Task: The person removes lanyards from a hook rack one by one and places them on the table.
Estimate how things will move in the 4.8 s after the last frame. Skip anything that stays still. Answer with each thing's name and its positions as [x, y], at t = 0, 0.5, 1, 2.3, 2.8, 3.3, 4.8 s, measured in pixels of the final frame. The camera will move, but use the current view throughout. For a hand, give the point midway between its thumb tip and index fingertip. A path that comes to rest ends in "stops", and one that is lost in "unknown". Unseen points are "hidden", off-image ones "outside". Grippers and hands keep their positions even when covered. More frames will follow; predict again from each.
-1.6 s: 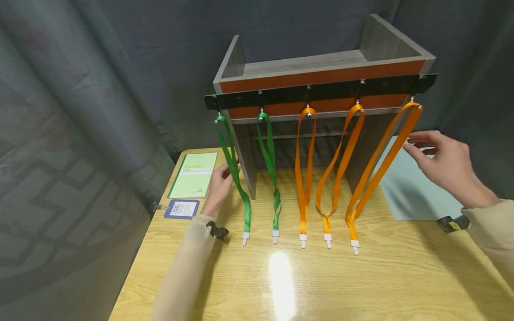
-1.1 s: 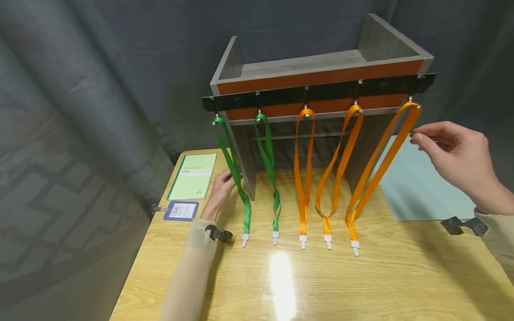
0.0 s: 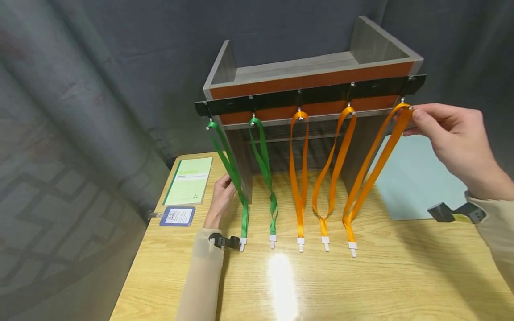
orange lanyard: [374, 172] [374, 172] [383, 171] hidden hidden [430, 136] [413, 179]
right hand: [413, 115] [413, 114] [429, 107] unknown

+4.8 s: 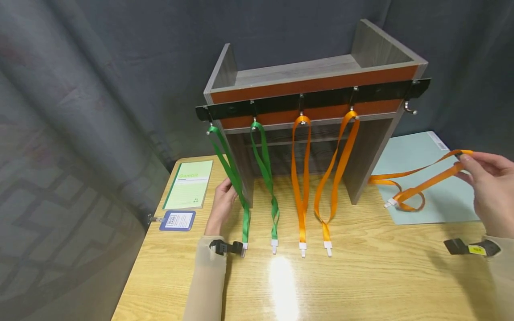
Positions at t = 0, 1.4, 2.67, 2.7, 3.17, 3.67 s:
orange lanyard: [416, 183] [396, 205] stops
right hand: [474, 152] [402, 196] [372, 138] [370, 136] [364, 126] [359, 123]

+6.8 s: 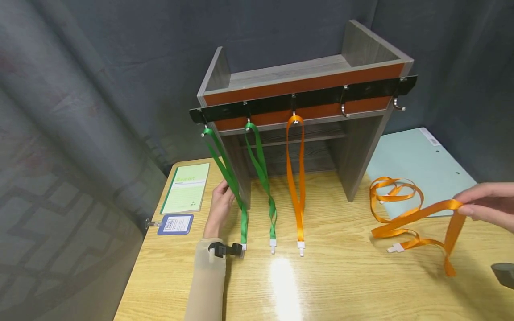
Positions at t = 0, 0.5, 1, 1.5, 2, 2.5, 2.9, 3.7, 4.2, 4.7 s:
orange lanyard: [424, 227] [427, 235] [418, 245] [405, 245] [405, 247] [385, 246] stops
orange lanyard: [297, 180] [297, 180] [297, 180] [297, 180] [297, 180] [297, 180] [297, 180] [300, 180] [303, 177] [321, 172]
right hand: [464, 204] [466, 216] [452, 222] [414, 232] [408, 232] [370, 197] [329, 156] [302, 128] [312, 122] [333, 107]

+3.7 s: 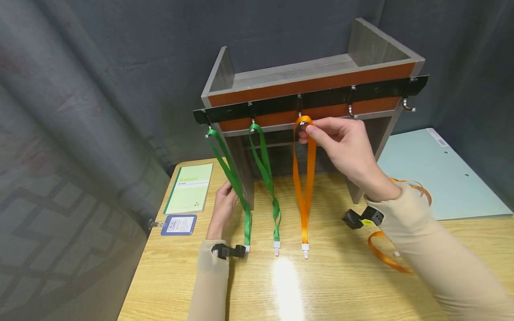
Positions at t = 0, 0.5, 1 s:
orange lanyard: [304, 182] [309, 178] [327, 174]
right hand: [308, 129] [318, 123] [341, 108]

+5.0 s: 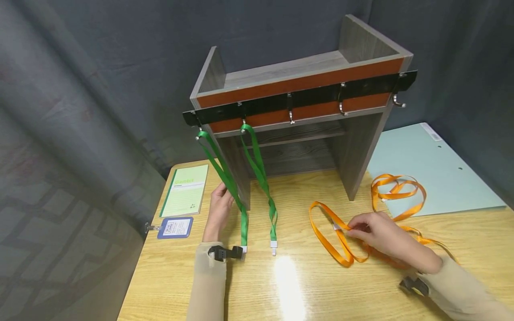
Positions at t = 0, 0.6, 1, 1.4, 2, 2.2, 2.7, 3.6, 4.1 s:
orange lanyard: [338, 235] [328, 242] stops
green lanyard: [263, 183] [263, 183] [263, 183] [263, 183] [262, 183] [262, 182] [264, 183] [266, 174] [273, 151]
right hand: [352, 236] [352, 229] [332, 199] [294, 170] [253, 140] [250, 137] [253, 137] [259, 116] [264, 87]

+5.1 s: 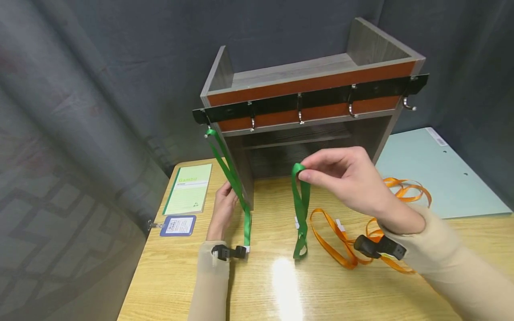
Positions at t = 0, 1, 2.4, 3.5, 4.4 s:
green lanyard: [300, 210] [291, 229] [292, 235] stops
right hand: [304, 174] [302, 205] [289, 201] [227, 149] [219, 147]

